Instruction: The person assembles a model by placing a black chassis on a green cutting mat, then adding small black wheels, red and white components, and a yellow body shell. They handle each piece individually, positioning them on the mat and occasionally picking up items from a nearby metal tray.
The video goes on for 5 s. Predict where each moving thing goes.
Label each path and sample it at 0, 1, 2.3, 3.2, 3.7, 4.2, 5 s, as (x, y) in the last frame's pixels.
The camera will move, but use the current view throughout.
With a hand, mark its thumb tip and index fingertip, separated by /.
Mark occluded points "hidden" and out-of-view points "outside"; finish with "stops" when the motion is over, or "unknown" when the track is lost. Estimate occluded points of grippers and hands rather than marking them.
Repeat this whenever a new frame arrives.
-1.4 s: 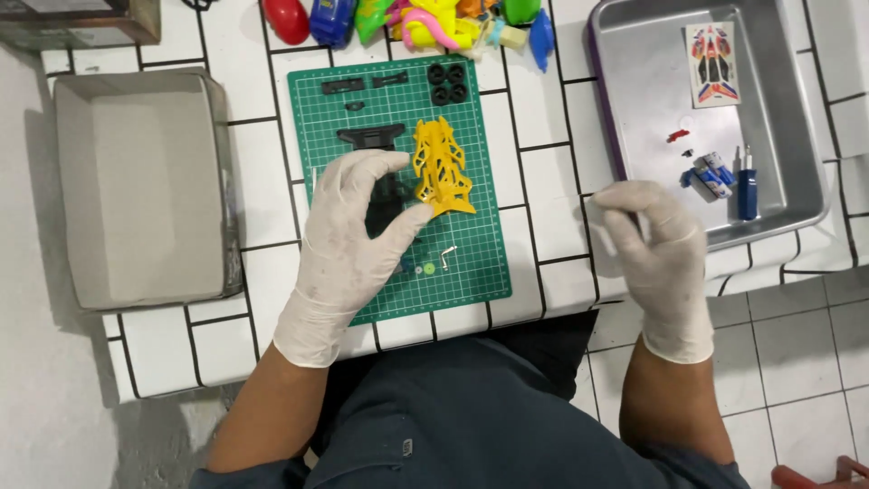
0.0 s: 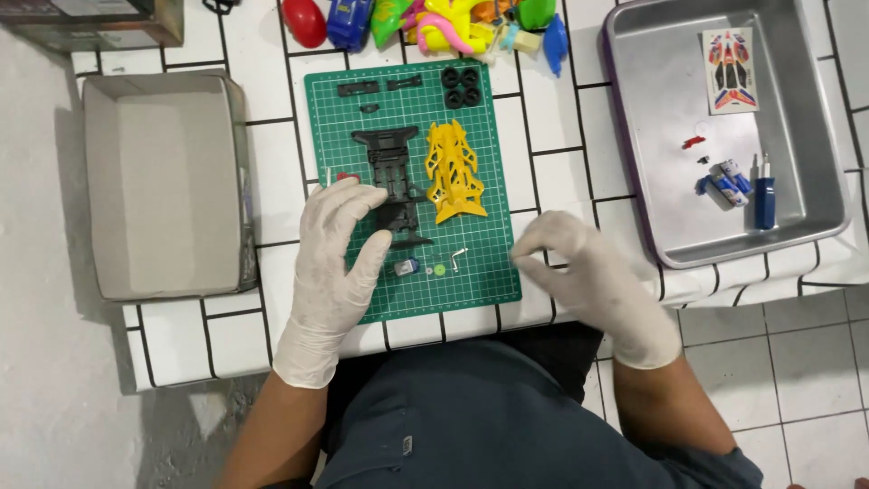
small black plastic part: (703, 160) (703, 160) (516, 218) (440, 192) (412, 126) (403, 148) hidden
left hand: (385, 234)/(382, 193) (422, 226)/(420, 195) (502, 228)/(515, 198) (424, 203)/(423, 200) (368, 143)/(365, 111) (397, 182)/(378, 117) (392, 172)/(376, 110)
right hand: (515, 268)/(511, 259) (726, 168)/(732, 149) (512, 218)/(486, 220) (436, 197)/(436, 183) (408, 125)/(409, 119) (402, 149)/(402, 147) (398, 153)/(401, 151)

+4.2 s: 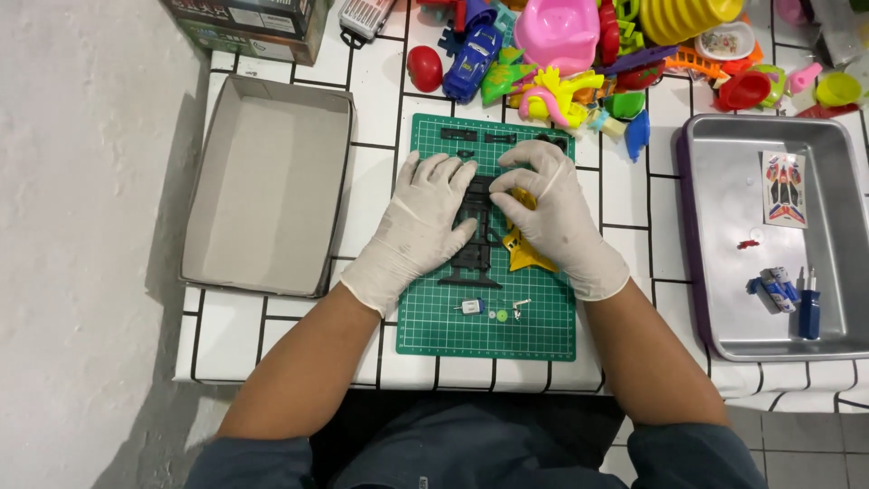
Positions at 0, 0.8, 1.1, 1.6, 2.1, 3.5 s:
left hand: (474, 224)/(473, 163) (468, 213)/(471, 156) (468, 216)/(473, 154) (486, 212)/(473, 155) (470, 205)/(482, 150) (471, 190)/(467, 152)

